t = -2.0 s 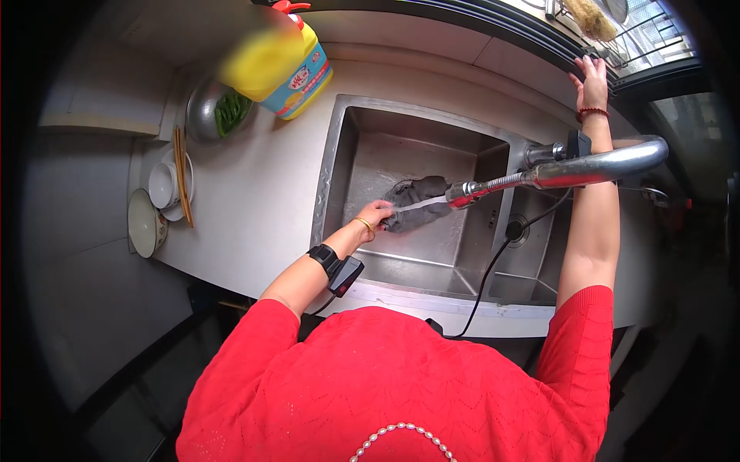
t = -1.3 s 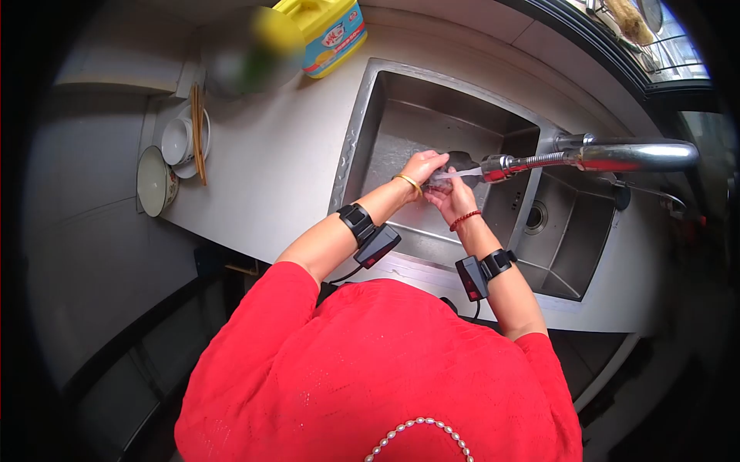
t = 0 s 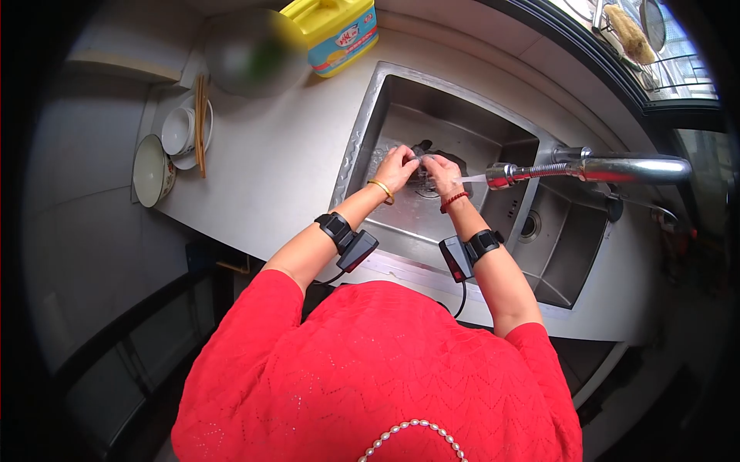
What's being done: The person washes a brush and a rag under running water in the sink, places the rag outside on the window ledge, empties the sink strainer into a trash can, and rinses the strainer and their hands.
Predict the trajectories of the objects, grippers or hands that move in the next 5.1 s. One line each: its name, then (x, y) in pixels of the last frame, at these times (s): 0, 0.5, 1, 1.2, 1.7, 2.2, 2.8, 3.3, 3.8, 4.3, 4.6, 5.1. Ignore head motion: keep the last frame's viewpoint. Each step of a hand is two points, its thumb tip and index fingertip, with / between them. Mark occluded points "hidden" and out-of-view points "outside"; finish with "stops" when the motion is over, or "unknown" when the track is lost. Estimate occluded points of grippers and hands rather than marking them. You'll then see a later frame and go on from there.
grey rag: (428, 165) (436, 168) (462, 211) (478, 202) (435, 189) (441, 193) (424, 187) (428, 190) (411, 199) (411, 213) (419, 201) (452, 191)
left hand: (417, 161)/(412, 158) (447, 175)/(441, 168) (419, 193)/(429, 185) (423, 173)/(424, 171) (493, 205)/(479, 205) (428, 161)/(427, 158) (476, 208)/(468, 196) (429, 176)/(430, 153) (465, 217)/(458, 206) (415, 199)/(418, 195) (428, 195)/(418, 177) (462, 190)/(454, 186)
right hand: (425, 161)/(423, 165) (448, 184)/(445, 175) (497, 220)/(481, 206) (547, 218)/(530, 197) (478, 178)/(466, 176) (470, 168)/(445, 168) (460, 183)/(441, 178) (457, 169)/(446, 167) (455, 171)/(435, 179) (423, 186)/(426, 185) (413, 233)/(404, 216) (459, 178)/(453, 180)

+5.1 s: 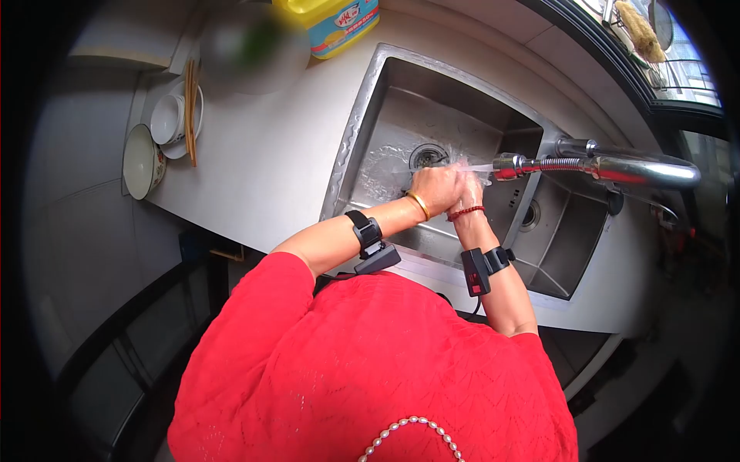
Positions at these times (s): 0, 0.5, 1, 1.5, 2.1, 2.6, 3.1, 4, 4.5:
grey rag: (454, 179) (417, 198) (449, 180) (439, 166) (442, 194) (471, 211) (466, 194) (456, 169) (452, 168)
left hand: (465, 178)/(456, 174) (438, 183)/(435, 161) (462, 164)/(454, 163) (442, 182)/(434, 147) (454, 172)/(450, 167) (460, 228)/(479, 192) (420, 175)/(421, 161) (451, 175)/(466, 150) (446, 180)/(454, 153)
right hand: (461, 165)/(454, 166) (467, 169)/(450, 163) (461, 159)/(452, 161) (472, 156)/(461, 153) (452, 159)/(440, 162) (498, 188)/(478, 184) (537, 213)/(530, 204) (617, 185)/(636, 192) (601, 182)/(609, 179)

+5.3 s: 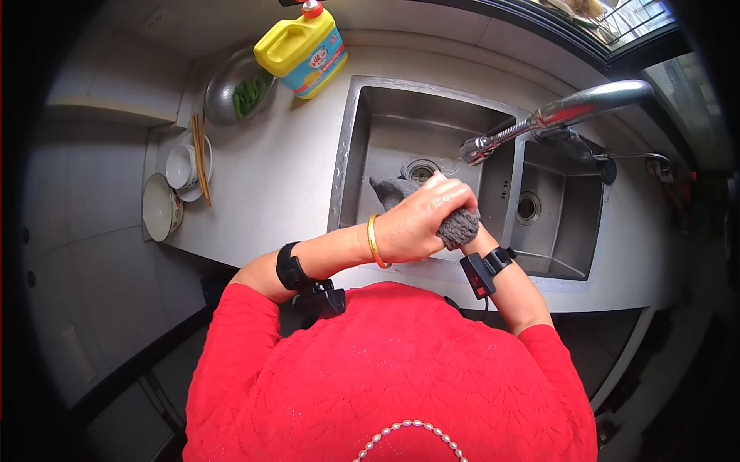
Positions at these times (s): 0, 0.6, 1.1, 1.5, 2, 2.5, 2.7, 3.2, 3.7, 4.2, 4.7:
grey rag: (445, 222) (422, 183) (416, 187) (426, 183) (438, 224) (438, 184) (432, 191) (440, 181) (418, 199) (425, 199) (469, 219)
left hand: (456, 237)/(471, 212) (390, 155)/(414, 154) (421, 164)/(422, 154) (428, 165)/(421, 152) (444, 234)/(458, 215) (424, 162)/(425, 159) (433, 168)/(442, 171) (462, 175)/(456, 174) (441, 190)/(437, 189) (439, 186)/(432, 179) (422, 201)/(427, 205)
right hand: (443, 174)/(419, 189) (451, 173)/(425, 163) (409, 214)/(417, 209) (423, 210)/(434, 204) (456, 182)/(431, 195) (462, 191)/(471, 169) (448, 200)/(447, 193) (401, 224)/(409, 219) (379, 234)/(382, 228) (404, 241)/(392, 235) (507, 207)/(496, 195)

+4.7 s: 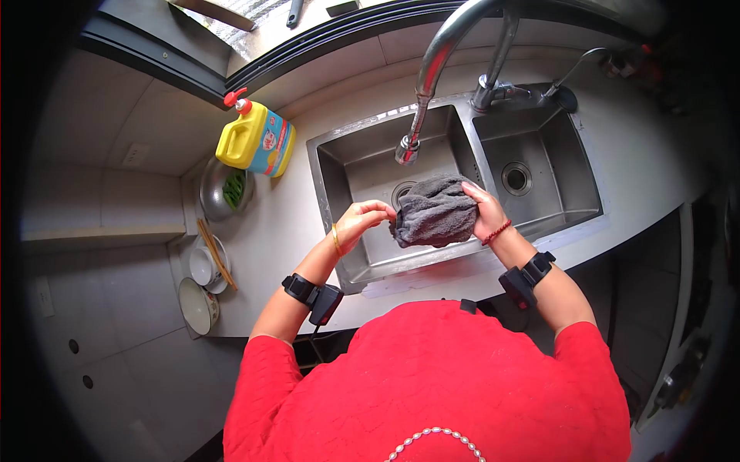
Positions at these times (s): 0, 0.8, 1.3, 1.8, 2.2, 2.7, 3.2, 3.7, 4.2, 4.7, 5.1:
grey rag: (436, 211) (487, 233) (561, 273) (598, 225) (571, 220) (578, 155) (521, 109) (511, 136) (511, 149) (539, 187) (533, 182)
left hand: (386, 215)/(393, 216) (461, 224)/(473, 212) (555, 308)/(568, 255) (573, 286)/(571, 245) (533, 262)/(534, 230) (570, 205)/(565, 182) (546, 156)/(539, 148) (534, 182)/(529, 172) (527, 209)/(525, 198) (511, 239)/(517, 230) (545, 200)/(540, 180)
right hand: (465, 184)/(452, 179) (524, 260)/(526, 233) (578, 263)/(565, 251) (634, 200)/(613, 198) (631, 169)/(612, 158) (617, 97)/(612, 83) (524, 84)/(519, 72) (512, 107)/(509, 98) (509, 121)/(497, 125) (548, 177)/(538, 166) (562, 223)/(546, 175)

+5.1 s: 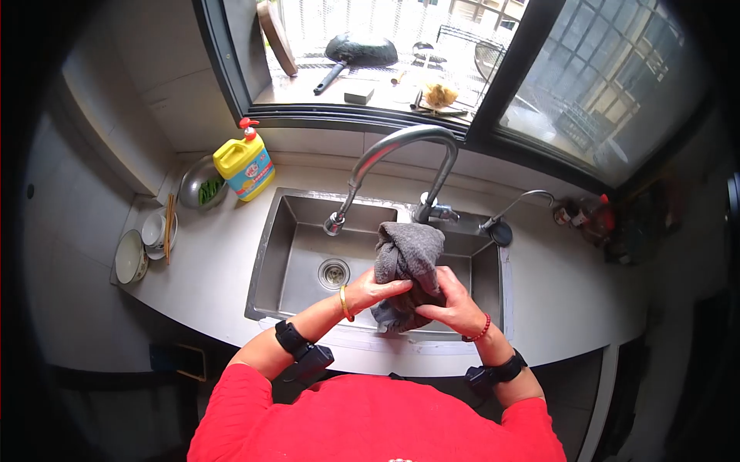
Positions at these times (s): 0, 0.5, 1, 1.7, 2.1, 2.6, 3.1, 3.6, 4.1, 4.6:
grey rag: (406, 271) (365, 278) (302, 291) (291, 255) (320, 251) (270, 272) (215, 251) outside (475, 60) (470, 65)
left hand: (408, 285)/(415, 274) (340, 292)/(359, 278) (230, 270)/(260, 251) (199, 249)/(215, 250) (198, 228)/(193, 227) (172, 209)/(186, 219) (189, 233)/(196, 229) (183, 269)/(190, 265) (263, 244)/(271, 243) (317, 231)/(324, 234)
right hand: (423, 311)/(420, 271) (388, 301)/(380, 295) (310, 291)/(293, 284) (381, 231)/(367, 212) (417, 202)/(407, 192) (339, 313)/(320, 267) (188, 202)/(175, 192) outside (464, 75)/(456, 81) (467, 154)/(463, 145)

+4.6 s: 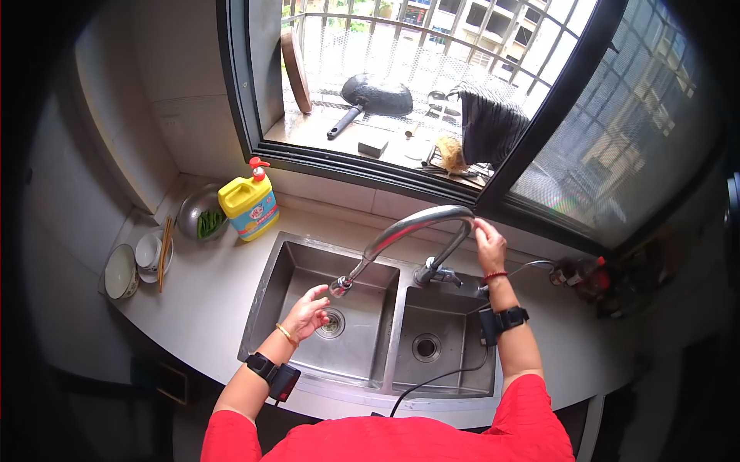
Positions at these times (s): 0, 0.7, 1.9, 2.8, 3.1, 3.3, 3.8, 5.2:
chrome gooseneck faucet spout: (425, 216) (417, 212) (395, 234) (396, 252) (391, 220) (391, 206) (404, 249) (389, 210)
left hand: (322, 292)/(328, 295) (341, 280)/(341, 288) (295, 298)/(298, 298) (245, 324)/(252, 323) (248, 324)/(255, 323) (244, 332)/(250, 330) (243, 340)/(249, 338) (252, 357)/(232, 333)
right hand: (479, 229)/(477, 219) (400, 309)/(397, 301) (342, 289)/(342, 269) (343, 303)/(339, 291) (332, 272)/(330, 263) (331, 253)/(331, 247) (344, 306)/(341, 298) (349, 255)/(357, 245)

